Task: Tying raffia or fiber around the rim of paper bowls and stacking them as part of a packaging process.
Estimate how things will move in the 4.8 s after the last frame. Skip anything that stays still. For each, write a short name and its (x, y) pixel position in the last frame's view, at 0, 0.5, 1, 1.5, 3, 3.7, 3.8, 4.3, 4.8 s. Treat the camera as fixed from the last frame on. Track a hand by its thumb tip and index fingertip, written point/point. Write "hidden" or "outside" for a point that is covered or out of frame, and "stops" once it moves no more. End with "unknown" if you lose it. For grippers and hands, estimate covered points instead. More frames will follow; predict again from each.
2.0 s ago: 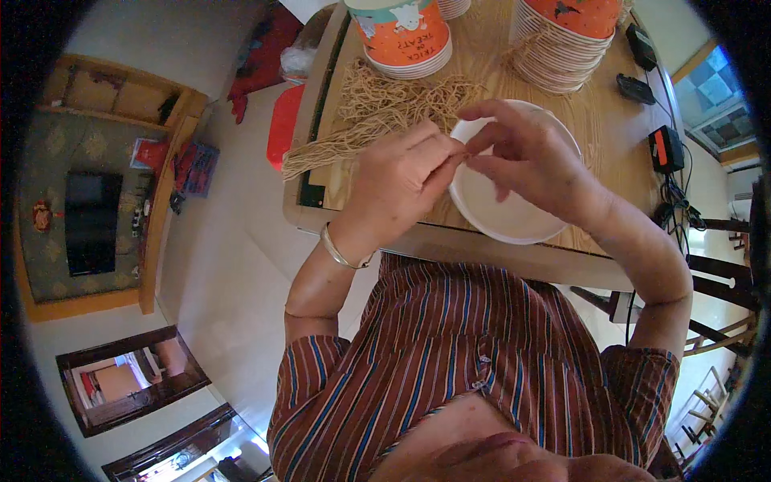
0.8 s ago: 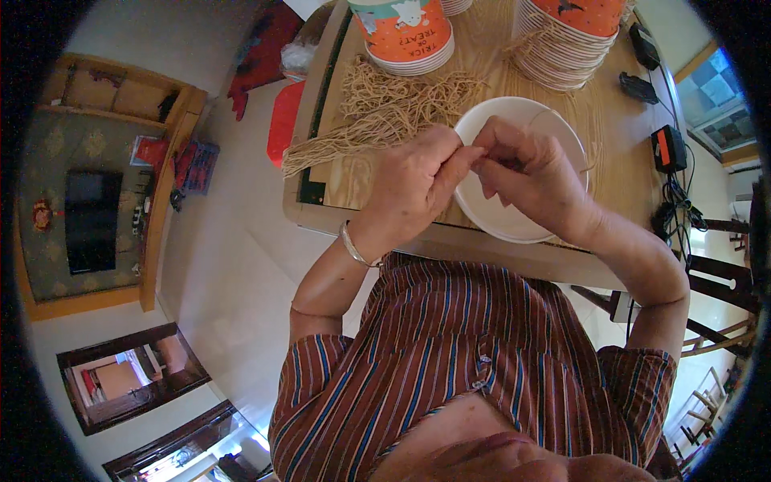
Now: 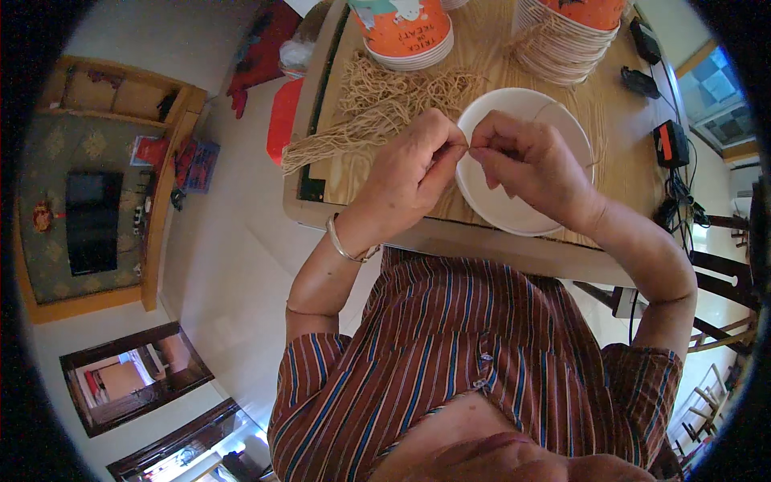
tan twine strand: (545, 105) (545, 107) (543, 108) (543, 107) (442, 153) (501, 121) (503, 120) (519, 117) (485, 163)
left hand: (457, 149)/(456, 143) (439, 158)/(444, 144) (440, 161)/(444, 147) (440, 162)/(444, 148) (406, 149)/(407, 144) (467, 116)/(472, 113) (467, 119)/(472, 117) (479, 121)/(481, 117) (461, 171)/(471, 155)
right hand: (477, 151)/(481, 151) (476, 159)/(479, 164) (470, 159)/(474, 166) (467, 157)/(472, 163) (476, 164)/(480, 163) (481, 167)/(465, 142) (483, 173)/(463, 146) (485, 168)/(476, 149) (470, 149)/(490, 169)

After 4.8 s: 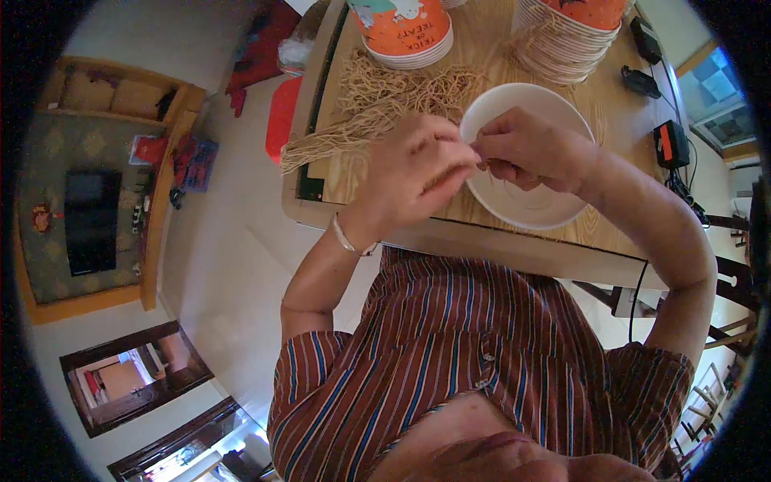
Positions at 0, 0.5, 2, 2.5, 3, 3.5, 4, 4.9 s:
tan twine strand: (484, 164) (492, 183) (468, 149) (469, 140) (467, 141) (470, 145) (470, 145) (478, 151)
left hand: (461, 171)/(470, 156) (472, 189)/(478, 175) (458, 154)/(464, 145) (459, 157)/(469, 147) (458, 154)/(463, 141) (463, 151)/(465, 147) (455, 144)/(459, 138) (469, 156)/(470, 148)
right hand: (470, 149)/(489, 170) (474, 157)/(486, 174) (485, 154)/(486, 137) (490, 175)/(475, 150) (475, 147)/(479, 150) (480, 147)/(477, 145) (491, 157)/(490, 139) (488, 147)/(489, 144)

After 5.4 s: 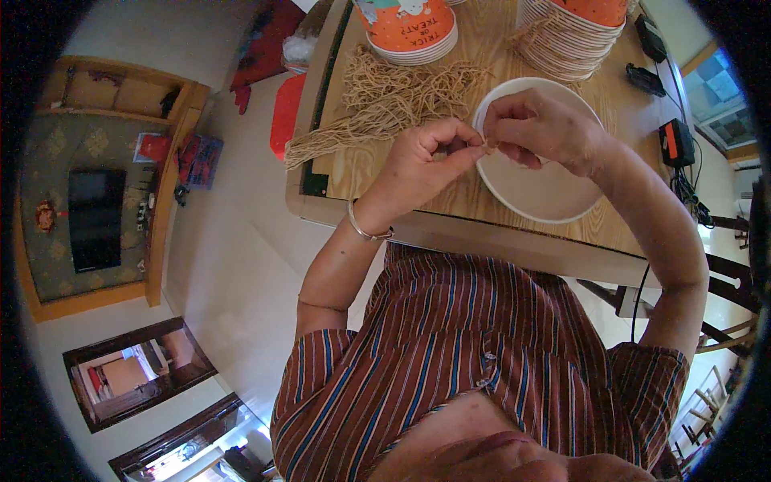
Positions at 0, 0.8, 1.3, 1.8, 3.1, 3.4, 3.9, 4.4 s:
tan twine strand: (488, 147) (482, 144) (486, 144) (481, 143) (471, 145) (465, 145) (471, 137) (475, 138)
left hand: (478, 155)/(478, 151) (476, 148)/(477, 148) (475, 150)/(476, 150) (475, 150)/(476, 148) (464, 157)/(459, 149) (466, 161)/(466, 155) (463, 151)/(460, 133) (475, 151)/(468, 144)
right hand: (490, 135)/(499, 151) (491, 141)/(490, 141) (494, 127)/(500, 144) (490, 146)/(491, 148) (477, 137)/(489, 138) (468, 143)/(484, 134) (474, 126)/(486, 124) (475, 126)/(470, 112)

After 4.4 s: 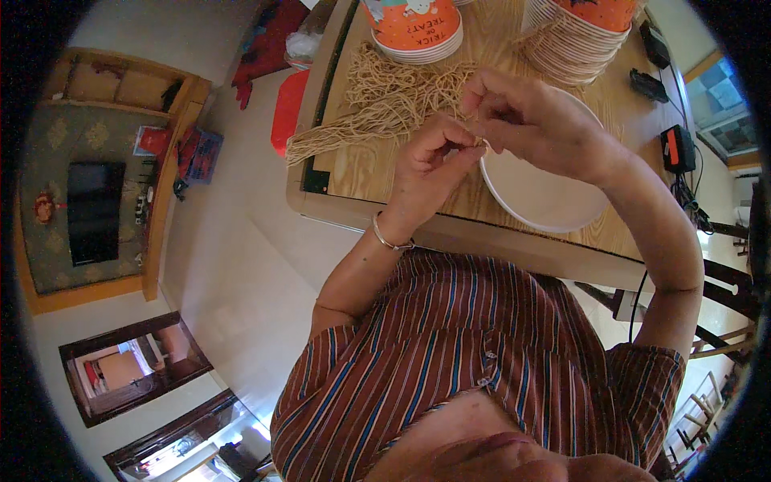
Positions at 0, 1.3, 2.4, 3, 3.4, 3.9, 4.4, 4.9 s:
orange Halloween paper bucket with twine handle: (545, 161) (548, 159) (546, 176) (524, 142) (534, 134) hidden hidden hidden
tan twine strand: (478, 139) (524, 90) (595, 102) hidden hidden hidden hidden hidden
left hand: (477, 152)/(472, 145) (469, 143)/(472, 144) (482, 145)/(476, 132) (457, 117)/(451, 111) (462, 112)/(457, 114) unknown
right hand: (479, 127)/(475, 112) (548, 75)/(550, 70) (593, 157)/(614, 146) (581, 139)/(591, 158) (598, 150)/(601, 149) unknown

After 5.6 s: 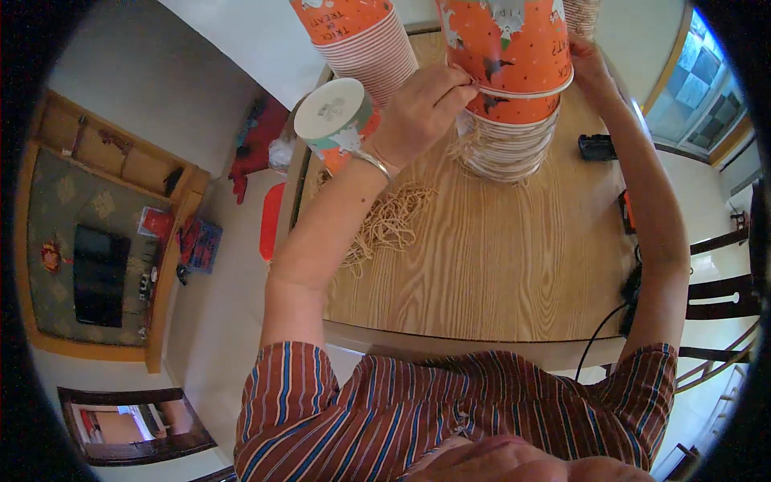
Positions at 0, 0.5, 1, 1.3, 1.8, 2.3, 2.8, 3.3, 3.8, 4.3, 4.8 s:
orange Halloween paper bucket with twine handle: (508, 43) (505, 58) (510, 64) (511, 60) (512, 59) (515, 60) (507, 60) (517, 56) (505, 51) stops
tan twine strand: (512, 95) (509, 110) (511, 116) (512, 116) (510, 118) (511, 117) (503, 117) (512, 119) (494, 117) (493, 120) (485, 146)
left hand: (463, 99)/(470, 91) (462, 111)/(472, 102) (470, 122)/(480, 111) (467, 121)/(475, 110) (460, 121)/(469, 112) (459, 114)/(469, 107) (452, 114)/(455, 105) (461, 115)/(466, 107) (458, 122)/(466, 108) (454, 106)/(443, 95) (460, 111)/(452, 116)
right hand: (546, 50)/(537, 31) (544, 56)/(534, 47) (547, 57)/(535, 50) (546, 61)/(537, 52) (550, 61)/(538, 54) (554, 60)/(544, 50) (549, 57)/(539, 50) (559, 65)/(548, 54) (509, 151)/(504, 120) (498, 148)/(495, 132) (488, 173)/(489, 167)

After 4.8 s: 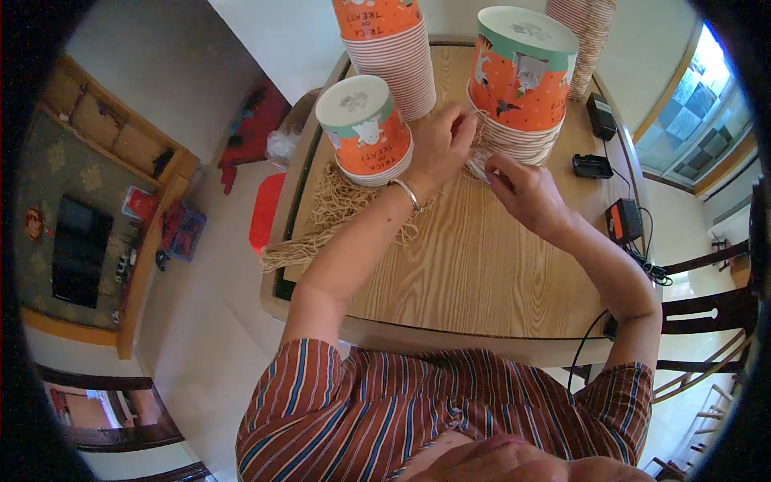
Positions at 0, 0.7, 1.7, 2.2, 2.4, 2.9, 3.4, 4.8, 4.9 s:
orange Halloween paper bucket: (365, 125) (365, 125) (371, 125) (368, 114) (362, 108) (331, 56) (352, 220) (451, 245) (451, 246)
left hand: (476, 118)/(466, 123) (476, 119)/(470, 124) (389, 115)/(349, 71) (373, 109)/(338, 58) (374, 101)/(336, 52) (311, 38)/(283, 17) (257, 203)/(311, 174) (365, 265)/(355, 254) (363, 267)/(357, 262)
right hand: (495, 178)/(496, 172) (489, 200)/(490, 192) (430, 207)/(426, 197) (424, 193)/(422, 186) (418, 178)/(420, 171) (418, 153)/(421, 146) (413, 185)/(399, 125) (502, 259)/(502, 254) (501, 265)/(501, 254)

